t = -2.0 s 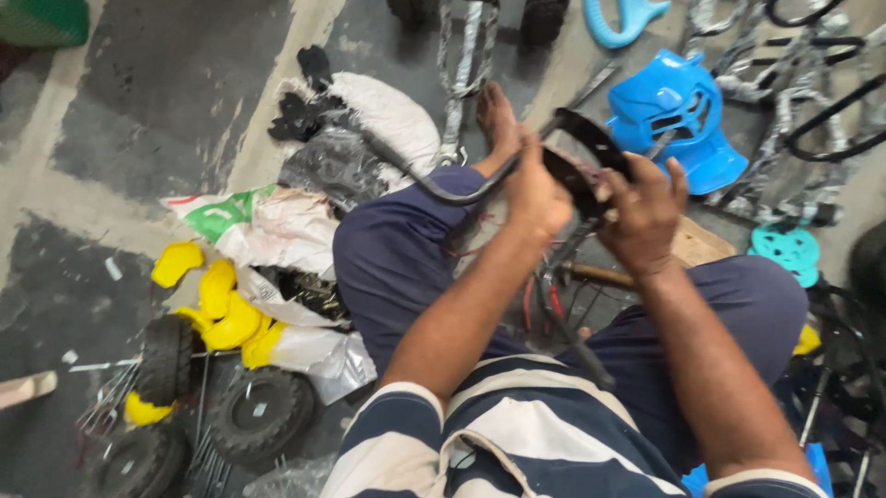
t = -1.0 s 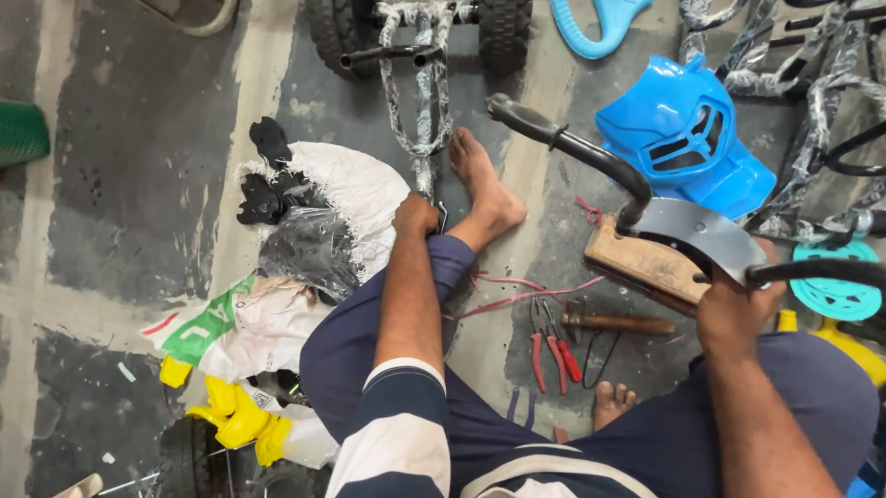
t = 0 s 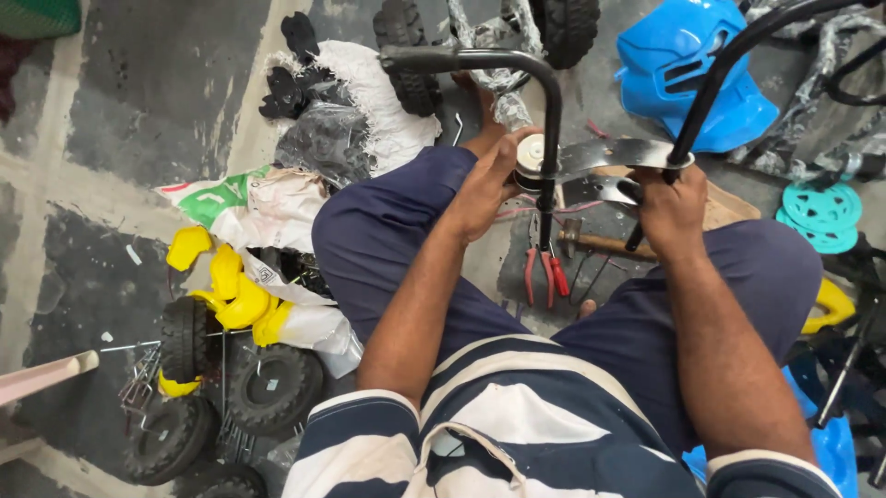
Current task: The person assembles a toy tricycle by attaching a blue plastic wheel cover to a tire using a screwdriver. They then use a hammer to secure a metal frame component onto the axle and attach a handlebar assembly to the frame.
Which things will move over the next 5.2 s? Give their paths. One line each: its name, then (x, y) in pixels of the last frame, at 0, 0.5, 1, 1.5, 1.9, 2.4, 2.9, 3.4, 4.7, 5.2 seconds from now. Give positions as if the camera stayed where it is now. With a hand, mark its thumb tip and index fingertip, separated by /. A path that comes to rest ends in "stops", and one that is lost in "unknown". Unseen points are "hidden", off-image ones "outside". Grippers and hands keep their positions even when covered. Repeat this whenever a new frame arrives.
black handlebar and fork assembly: (609, 166) (573, 169) (562, 176) (554, 181) (565, 181) (568, 189) (545, 59) (538, 1) (583, 191) (585, 194)
plastic-wrapped tricycle frame with rear wheels: (496, 62) (503, 71) (496, 79) (495, 85) (508, 81) (516, 88) (512, 10) (505, 1) (535, 94) (546, 125)
left hand: (508, 142)/(538, 133) (540, 176)/(530, 134) (543, 201)/(521, 147) (510, 198)/(495, 182) (525, 202)/(518, 160) (535, 218)/(520, 181) (492, 44)/(491, 45) outside (568, 210)/(556, 187) (570, 207)/(562, 174)
right hand: (639, 158)/(632, 164) (592, 184)/(589, 186) (579, 192)/(580, 182) (558, 206)/(558, 180) (570, 199)/(569, 179) (611, 200)/(582, 173) outside/(552, 42) outside (591, 211)/(617, 177) (609, 218)/(625, 196)

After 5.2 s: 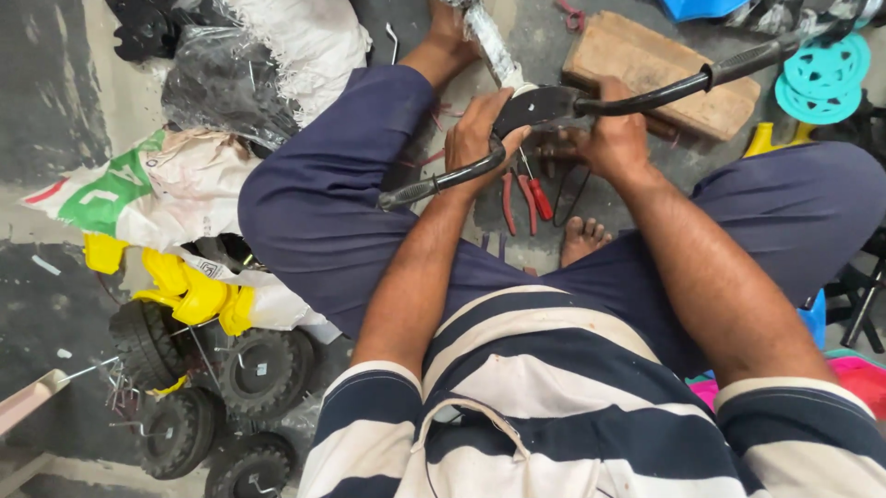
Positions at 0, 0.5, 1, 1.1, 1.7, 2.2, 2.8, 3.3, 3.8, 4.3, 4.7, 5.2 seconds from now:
black handlebar and fork assembly: (540, 108) (534, 109) (539, 107) (539, 107) (541, 103) (524, 107) (520, 107) (519, 111) (525, 105) (548, 97) (520, 106) (520, 106)
plastic-wrapped tricycle frame with rear wheels: (478, 25) outside (467, 3) (467, 2) (463, 0) (463, 1) (461, 9) (457, 11) (463, 18) outside (326, 92) (326, 92)
red-handled screwdriver: (536, 190) (538, 176) (603, 164) (588, 147) (566, 114) (550, 108) (532, 100) (533, 102) (533, 104) (557, 166) (543, 175) (528, 172)
left hand: (524, 132)/(508, 90) (526, 135)/(510, 89) (536, 131)/(518, 84) (537, 130)/(520, 82) (541, 129)/(524, 85) (538, 128)/(522, 87) (538, 124)/(518, 84) (532, 124)/(515, 86) (533, 124)/(511, 84) (535, 147)/(490, 87) (333, 267)/(333, 259) (300, 229)/(299, 234)
right hand: (570, 130)/(586, 100) (534, 205)/(536, 205) (616, 190)/(610, 161) (616, 179)/(608, 153) (598, 147)/(586, 125) (561, 108)/(567, 109) (559, 103)/(564, 100) (538, 112)/(545, 100) (560, 95)/(563, 92) (568, 173)/(563, 152) (557, 175)/(545, 145) (566, 209)/(554, 175)

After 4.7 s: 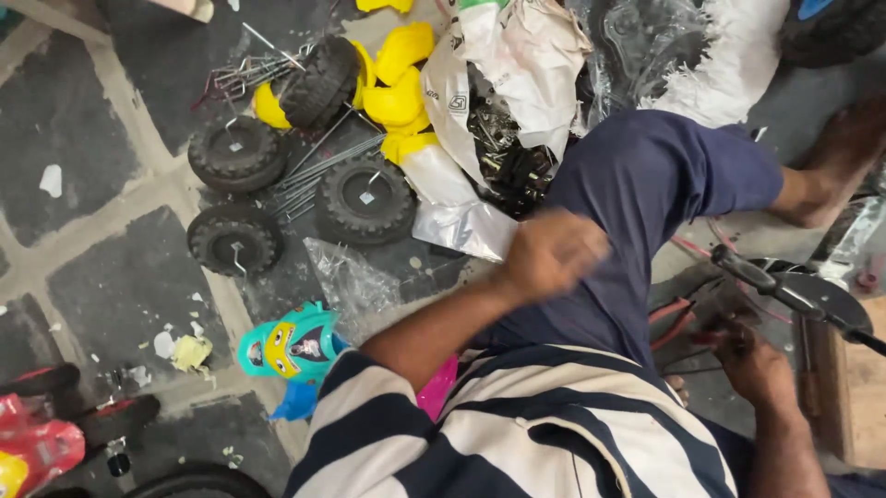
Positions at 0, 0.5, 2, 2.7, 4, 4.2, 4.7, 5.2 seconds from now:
black handlebar and fork assembly: (817, 297) (817, 297) (800, 292) (808, 294) (811, 292) (795, 290) (805, 288) (801, 287)
plastic-wrapped tricycle frame with rear wheels: (858, 221) (858, 221) (860, 205) (854, 207) (842, 209) (845, 212) (849, 202) (852, 198)
red-handled screwdriver: (706, 336) (726, 321) stops
left hand: (589, 249)/(589, 242) (488, 165)/(479, 165) (763, 316)/(797, 260) (770, 308)/(810, 272) (776, 306)/(808, 272) (774, 306)/(809, 271) (780, 308)/(809, 271) (768, 306)/(811, 271)
right hand: (711, 346)/(725, 318) (702, 378)/(719, 347) (823, 327)/(837, 310) (814, 312)/(825, 310) (831, 320)/(827, 329) (800, 299)/(809, 315) (815, 310)/(832, 324) (781, 315)/(799, 318)

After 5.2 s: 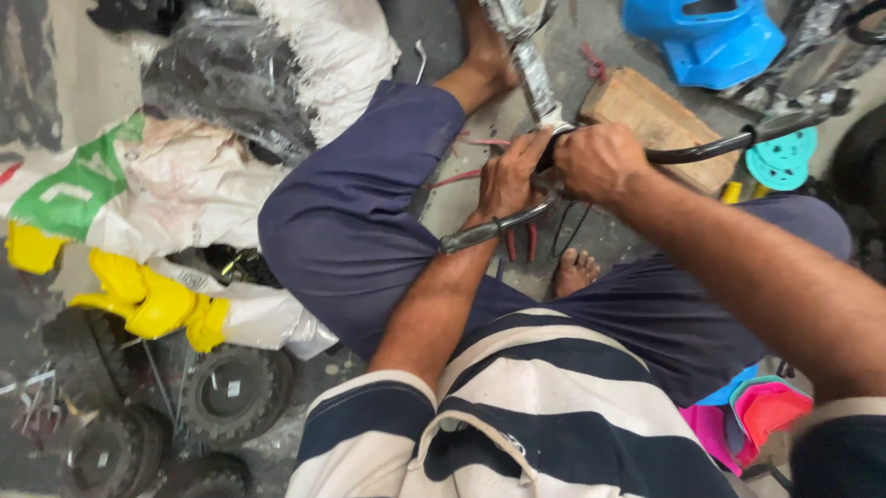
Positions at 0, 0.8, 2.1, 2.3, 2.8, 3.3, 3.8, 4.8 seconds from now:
black handlebar and fork assembly: (548, 149) (557, 143) (563, 139) (562, 128) (555, 130) (557, 127) (564, 127) (551, 123)
plastic-wrapped tricycle frame with rear wheels: (521, 39) (526, 37) (519, 31) (515, 33) (515, 33) (517, 29) (519, 34) (510, 19)
wooden-handled hammer: (588, 200) (588, 200) (567, 198) (606, 190) (616, 186) (621, 166) (576, 192) (595, 160)
left hand: (551, 170)/(550, 120) (553, 167)/(548, 123) (549, 157)/(543, 111) (548, 152)/(540, 107) (547, 154)/(540, 108) (549, 152)/(541, 105) (549, 153)/(542, 107) (542, 148)/(535, 101)
right hand: (566, 168)/(579, 156) (574, 151)/(592, 155) (563, 206)/(576, 205) (591, 205)/(595, 213) (583, 187)/(590, 181) (598, 180)/(598, 172) (575, 183)/(562, 191) (575, 169)/(593, 153)

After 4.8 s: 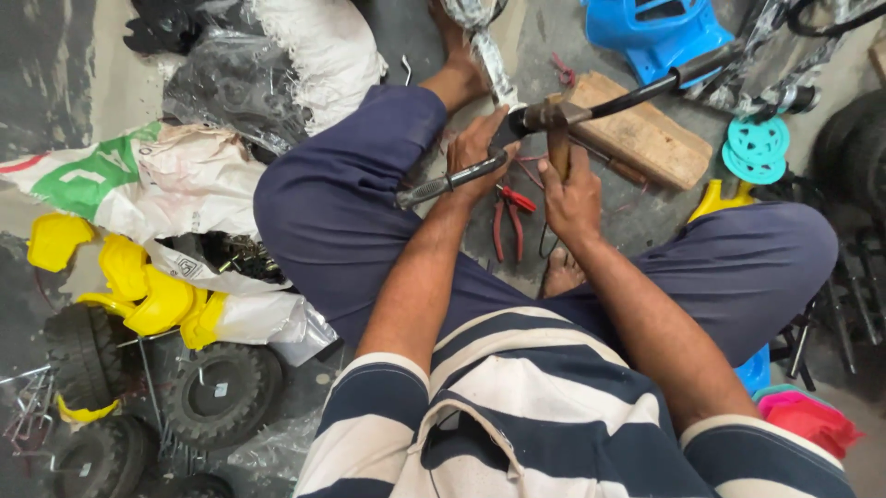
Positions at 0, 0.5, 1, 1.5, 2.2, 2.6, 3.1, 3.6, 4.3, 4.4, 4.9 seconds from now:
black handlebar and fork assembly: (523, 122) (521, 121) (531, 105) (486, 23) outside outside outside outside (443, 23) (441, 24) (427, 34)
plastic-wrapped tricycle frame with rear wheels: (479, 30) (478, 20) outside outside outside outside outside outside outside outside outside
wooden-handled hammer: (558, 142) (570, 157) (635, 143) (623, 113) outside outside outside outside (731, 51) outside outside
silver bolt: (529, 122) (526, 119) (525, 84) hidden hidden hidden hidden hidden hidden hidden hidden
left hand: (517, 146)/(507, 102) (514, 149)/(503, 103) (513, 138)/(494, 78) (454, 23)/outside outside outside outside outside (360, 28)/outside (357, 34)/outside (346, 43)/outside
right hand: (547, 161)/(564, 147) (552, 175)/(571, 167) (594, 157)/(619, 132) (555, 151)/(568, 114) outside outside outside outside (680, 143)/(780, 39) (627, 103)/outside outside

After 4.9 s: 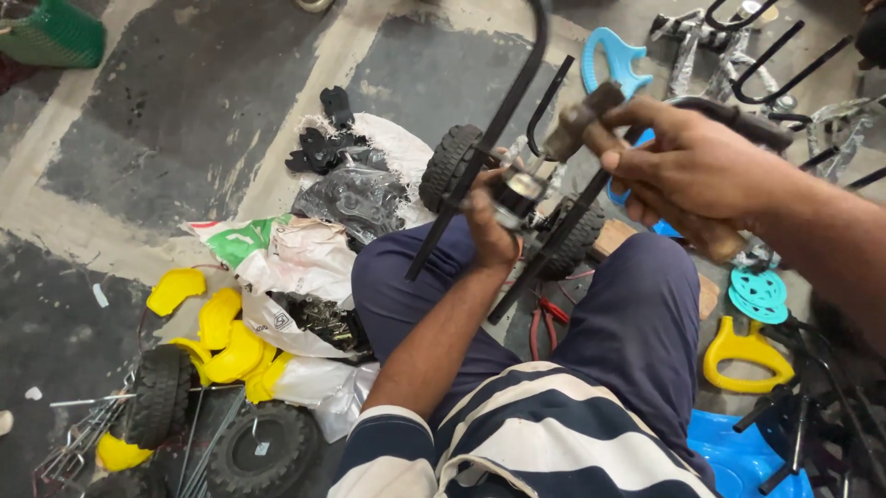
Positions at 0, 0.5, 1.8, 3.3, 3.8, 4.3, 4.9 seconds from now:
black handlebar and fork assembly: (519, 196) (516, 196) (499, 200) stops
wooden-handled hammer: (616, 149) (642, 86) (565, 146) (597, 72) (565, 96) (572, 140) (576, 143)
left hand: (477, 194)/(506, 172) (473, 198)/(507, 175) (451, 201)/(484, 182) (455, 192)/(487, 177) (449, 193)/(483, 178) (453, 189)/(488, 176) (446, 189)/(472, 172)
right hand: (622, 145)/(620, 117) (633, 96)/(626, 71) (538, 179)/(543, 171) (564, 97)/(578, 103) (561, 118)/(578, 116) (561, 137)/(583, 137) (562, 160)/(566, 151)

